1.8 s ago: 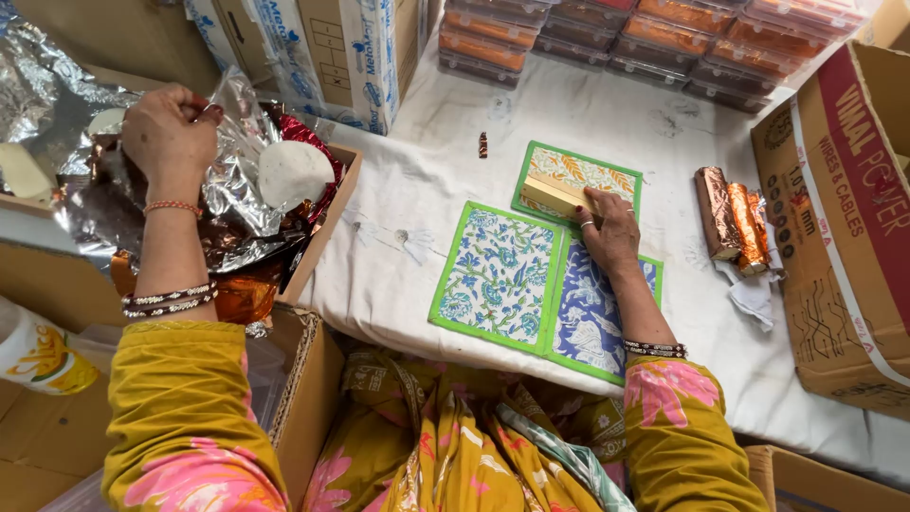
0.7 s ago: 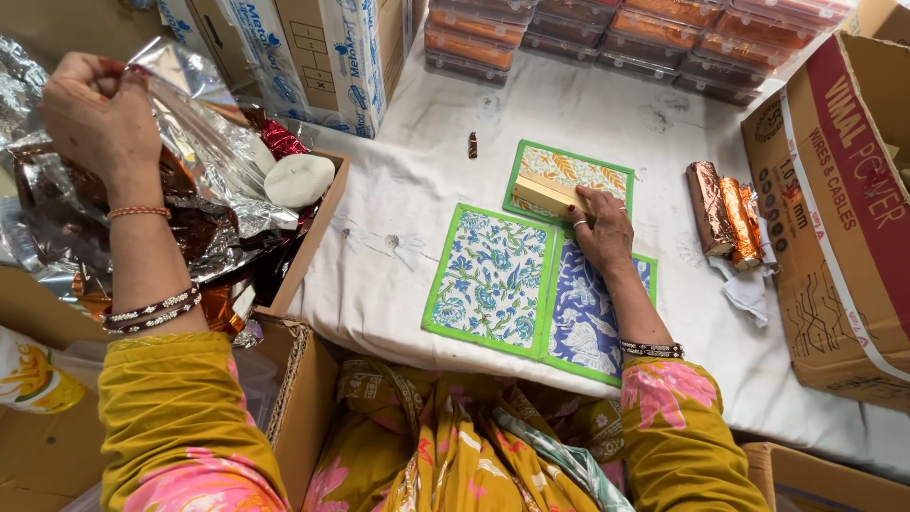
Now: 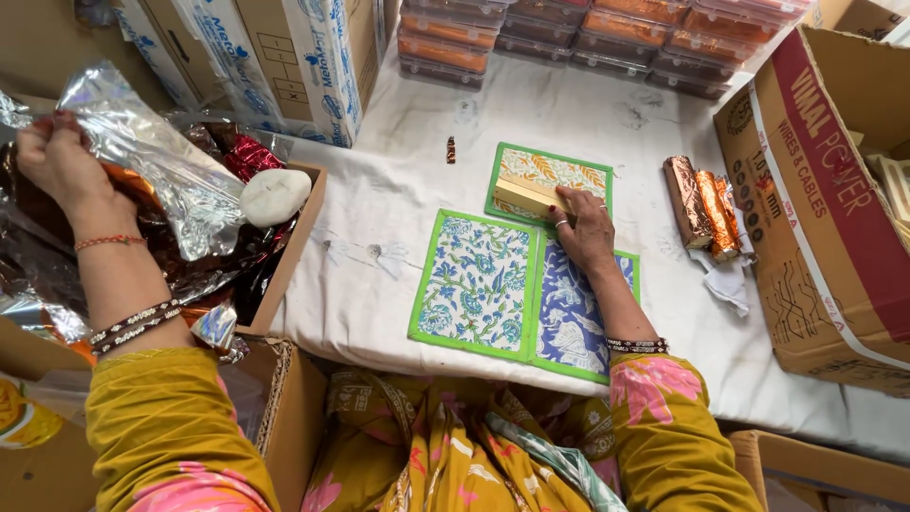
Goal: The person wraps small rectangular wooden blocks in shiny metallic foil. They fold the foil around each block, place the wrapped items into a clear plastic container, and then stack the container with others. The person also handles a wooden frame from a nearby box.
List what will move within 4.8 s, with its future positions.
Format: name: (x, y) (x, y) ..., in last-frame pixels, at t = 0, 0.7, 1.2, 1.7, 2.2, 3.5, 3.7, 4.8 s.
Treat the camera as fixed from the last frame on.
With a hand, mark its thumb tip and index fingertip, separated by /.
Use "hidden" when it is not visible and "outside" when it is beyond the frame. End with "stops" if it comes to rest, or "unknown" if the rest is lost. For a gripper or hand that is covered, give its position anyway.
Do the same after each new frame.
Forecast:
orange and silver foil sheet: (154, 156) (174, 198) (161, 198) (175, 194) (175, 187) (150, 88) (91, 89) (234, 158)
white stone: (274, 196) (274, 196) (274, 196) (274, 196) (274, 196) (206, 238) (205, 243) (216, 242)
left hand: (69, 119)/(67, 120) (127, 160)/(117, 150) (100, 148)/(85, 133) (153, 158)/(120, 160) (132, 149)/(123, 139) (120, 149)/(155, 145) (119, 153)/(139, 143) (207, 121)/(200, 126)
right hand: (553, 209)/(559, 188) (554, 211)/(559, 189) (556, 212)/(562, 190) (558, 206)/(568, 187) (369, 190)/(371, 165) (214, 272)/(196, 202) (227, 275)/(198, 217) (535, 208)/(552, 178)

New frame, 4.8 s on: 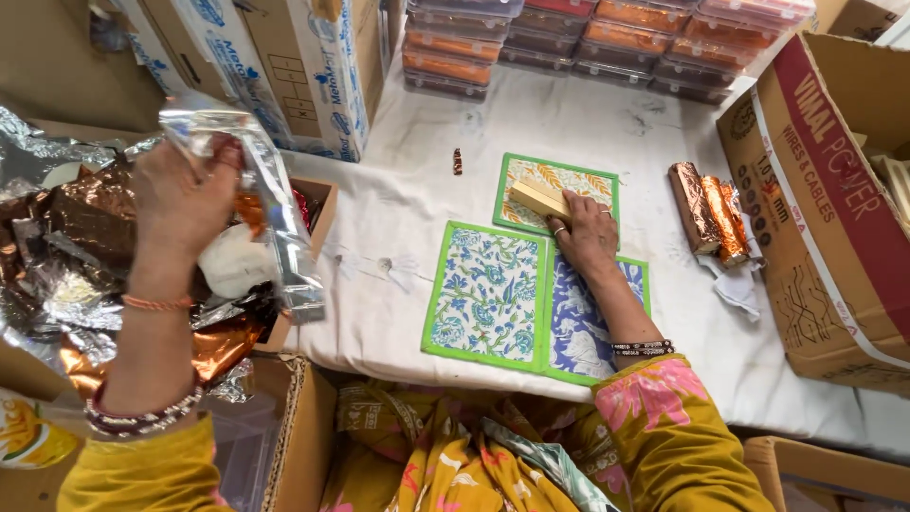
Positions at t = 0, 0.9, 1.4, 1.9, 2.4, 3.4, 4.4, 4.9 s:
stack of pale wooden blocks: (549, 203) (576, 209) (587, 200) (591, 193) (591, 193) (607, 202) (625, 165) (601, 194)
orange and silver foil sheet: (259, 182) (534, 235) (546, 248) (554, 255) (562, 248) (547, 230) (554, 230) (553, 225)
left hand: (233, 147)/(225, 152) (524, 195)/(505, 170) (518, 190)/(507, 164) (526, 205)/(531, 167) (532, 207)/(516, 157) (549, 236)/(541, 203) (559, 250)/(542, 206) (547, 243)/(535, 233)
right hand: (551, 221)/(567, 191) (559, 222)/(571, 193) (581, 222)/(605, 199) (593, 202)/(566, 200) (579, 213)/(591, 187) (611, 203)/(622, 194) (620, 192)/(649, 181) (600, 217)/(620, 206)

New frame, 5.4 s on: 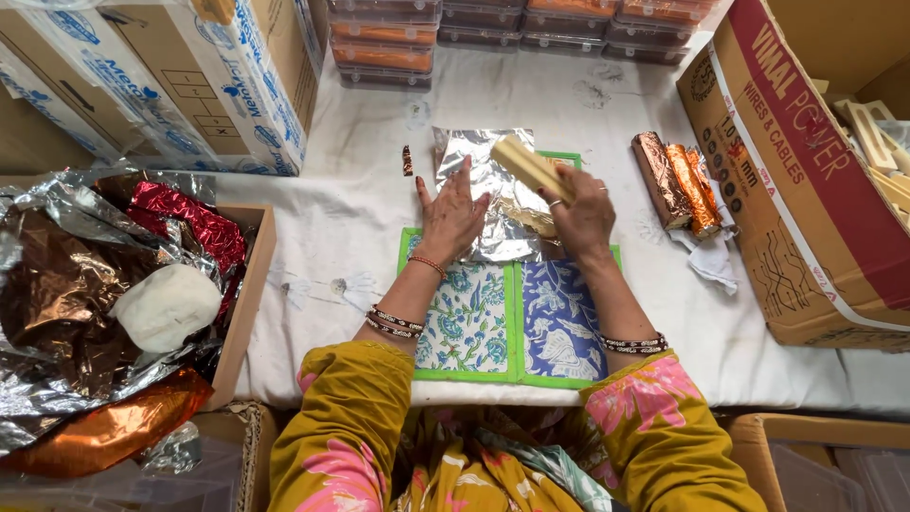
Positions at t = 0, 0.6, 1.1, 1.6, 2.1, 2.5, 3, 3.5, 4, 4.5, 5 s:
stack of pale wooden blocks: (532, 169) (546, 174) (506, 206) (504, 210) (505, 209) (512, 202) hidden hidden hidden hidden hidden
orange and silver foil sheet: (495, 195) (499, 174) (498, 168) (498, 158) (501, 155) (503, 152) (511, 158) (513, 190) (498, 169) (504, 174) (503, 184)
left hand: (488, 197)/(468, 157) (496, 221)/(491, 207) (468, 162)/(466, 152) (499, 219)/(498, 200) (485, 220)/(493, 209) (491, 206)/(492, 201) (488, 191)/(486, 195) (499, 195)/(493, 181) (486, 213)/(487, 196) (479, 212)/(480, 196) (477, 214)/(473, 195)
right hand: (540, 194)/(558, 174) (554, 192)/(575, 176) (520, 220)/(520, 194) (526, 203)/(517, 190) (522, 205)/(522, 194) (524, 220)/(522, 190) (531, 203)/(527, 199) (533, 198)/(533, 192) (546, 188)/(546, 185) (550, 198)/(548, 191) (547, 205)/(537, 194)

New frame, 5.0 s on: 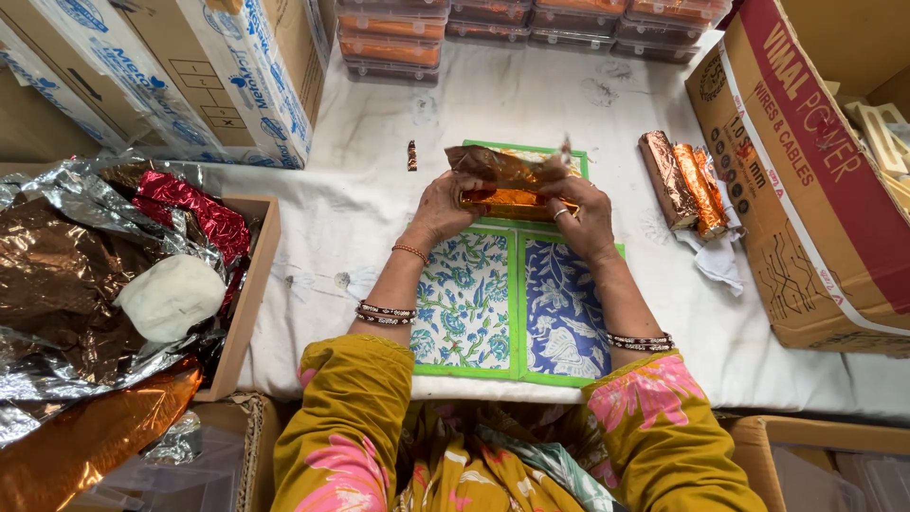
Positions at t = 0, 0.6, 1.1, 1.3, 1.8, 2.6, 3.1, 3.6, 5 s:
left hand: (484, 210)/(480, 191) (484, 191)/(485, 184) (482, 187)/(477, 183) (488, 205)/(479, 185) (478, 206)/(477, 181) (487, 199)/(481, 184) (479, 205)/(479, 185) (477, 195)/(470, 186) (478, 188)/(470, 181)

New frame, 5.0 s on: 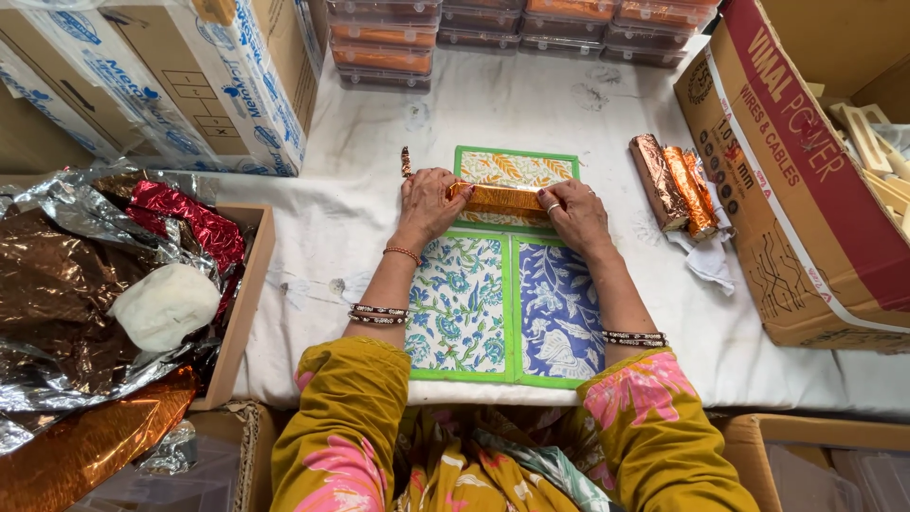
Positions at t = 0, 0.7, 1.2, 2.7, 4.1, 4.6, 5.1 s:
right hand: (542, 193)/(543, 195) (543, 203)/(545, 188) (541, 194)/(544, 193) (492, 219)/(504, 164) (463, 250)/(460, 204) (457, 243)/(454, 209) (531, 211)/(537, 187)

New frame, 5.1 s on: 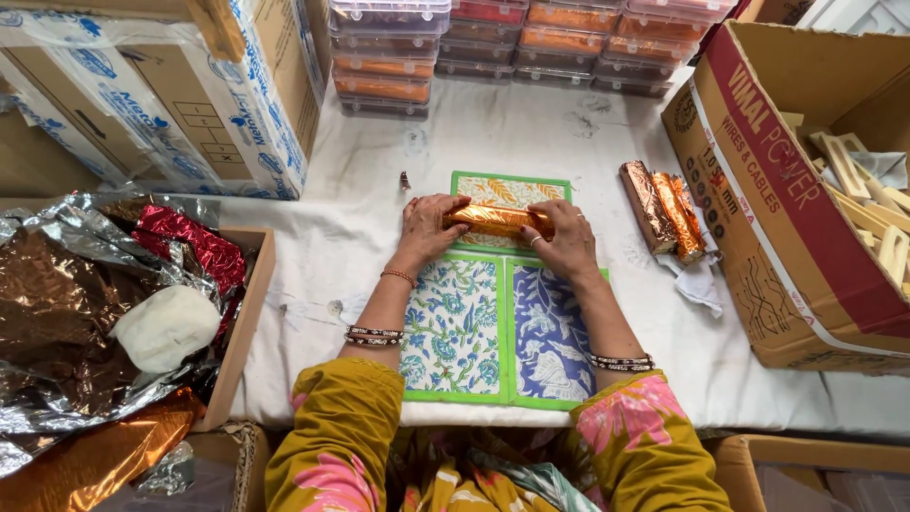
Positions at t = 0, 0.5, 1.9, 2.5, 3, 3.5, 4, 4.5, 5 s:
left hand: (468, 229)/(468, 200) (470, 223)/(464, 206) (469, 225)/(470, 203) (472, 218)/(472, 201) (468, 229)/(473, 207) (472, 228)/(471, 199) (475, 210)/(438, 161) (472, 207)/(469, 193) (470, 212)/(465, 203)

